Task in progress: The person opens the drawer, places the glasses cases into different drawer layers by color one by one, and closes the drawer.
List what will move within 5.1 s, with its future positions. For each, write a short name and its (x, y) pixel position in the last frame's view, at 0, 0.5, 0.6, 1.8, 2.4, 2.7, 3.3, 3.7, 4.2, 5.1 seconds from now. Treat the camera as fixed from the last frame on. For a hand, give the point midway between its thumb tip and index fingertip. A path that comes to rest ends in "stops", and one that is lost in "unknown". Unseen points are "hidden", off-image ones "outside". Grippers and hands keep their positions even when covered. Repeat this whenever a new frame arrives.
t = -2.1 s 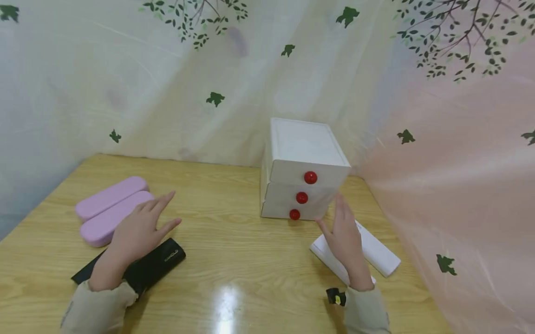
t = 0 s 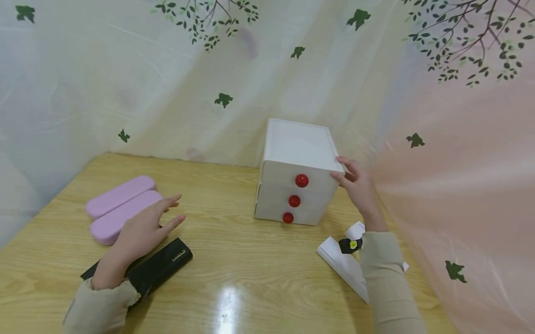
white three-drawer cabinet: (298, 164) (280, 167) (277, 168) (247, 167) stops
white drawer with red knob: (301, 179) (282, 182) (279, 183) (245, 182) (244, 183) (244, 183) (244, 183) (245, 182) (244, 183) (245, 187)
left hand: (184, 206) (188, 207) (187, 207) (217, 203) (238, 193) (243, 192) (248, 189) (249, 187) (249, 187) (249, 196)
right hand: (333, 165) (315, 167) (311, 168) (279, 165) (280, 164) (283, 160) stops

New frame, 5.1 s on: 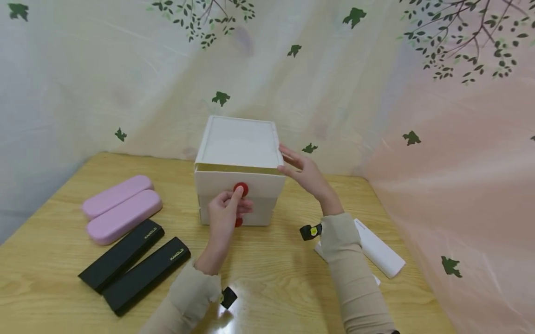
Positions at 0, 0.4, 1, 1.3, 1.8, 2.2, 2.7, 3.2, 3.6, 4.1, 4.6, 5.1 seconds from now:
white drawer with red knob: (240, 183) (240, 187) (240, 195) (240, 198) (237, 195) (236, 191) (235, 192) (235, 193) (235, 197) (236, 201) stops
left hand: (244, 192) (244, 200) (244, 217) (243, 223) (239, 218) (238, 214) (237, 216) (237, 221) (236, 227) (237, 234) stops

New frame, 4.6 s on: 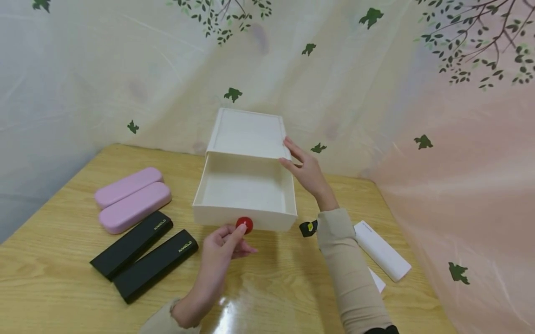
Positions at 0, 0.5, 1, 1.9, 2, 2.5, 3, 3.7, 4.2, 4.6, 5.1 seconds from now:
black glasses case: (155, 265) (155, 265) (155, 265) (155, 265) (155, 265) (155, 265) (155, 265) (157, 267) (158, 268) (152, 258) (135, 232)
left hand: (247, 230) (244, 231) (233, 244) (203, 251) (201, 251) (190, 251) (178, 254) (175, 258) (175, 258) (169, 246) (155, 218)

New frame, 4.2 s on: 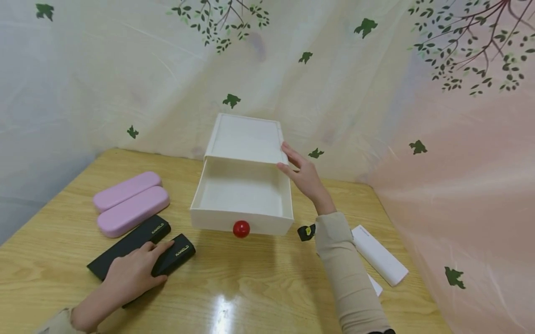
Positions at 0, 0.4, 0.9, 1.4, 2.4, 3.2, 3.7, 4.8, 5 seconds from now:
black glasses case: (154, 269) (148, 259) (132, 233) (150, 206) (207, 176) (244, 187) (247, 194) (243, 186) (244, 181)
left hand: (172, 260) (166, 248) (152, 220) (165, 197) (224, 175) (258, 191) (257, 196) (248, 188) (248, 183)

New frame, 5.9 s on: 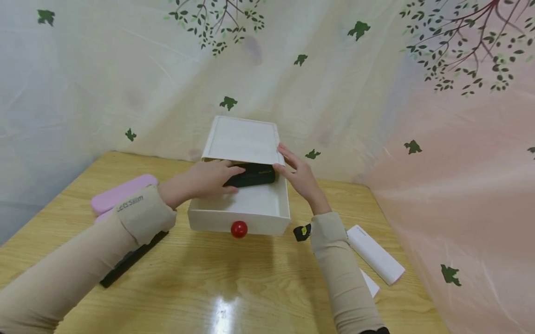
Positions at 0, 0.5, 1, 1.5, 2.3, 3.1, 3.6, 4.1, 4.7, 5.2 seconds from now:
black glasses case: (133, 259) (133, 259) (133, 259) (133, 259) (133, 259) (136, 247) (134, 247) (132, 234) (127, 214) (148, 189)
left hand: (242, 181) (225, 180) (192, 193) (172, 206) (148, 239) (144, 244) (146, 244) (146, 231) (151, 206) (166, 183)

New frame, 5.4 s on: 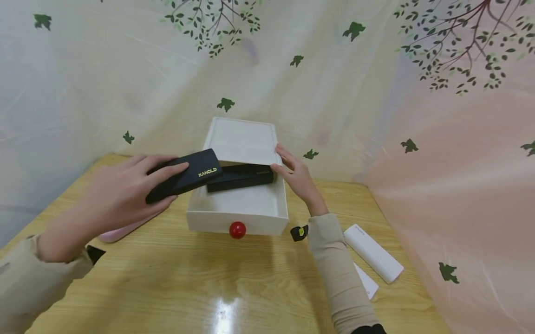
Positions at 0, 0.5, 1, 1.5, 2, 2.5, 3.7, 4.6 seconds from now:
black glasses case: (163, 181) (212, 180) (230, 182) (236, 190) (238, 198) stops
left hand: (185, 180) (226, 184) (241, 188) (246, 195) stops

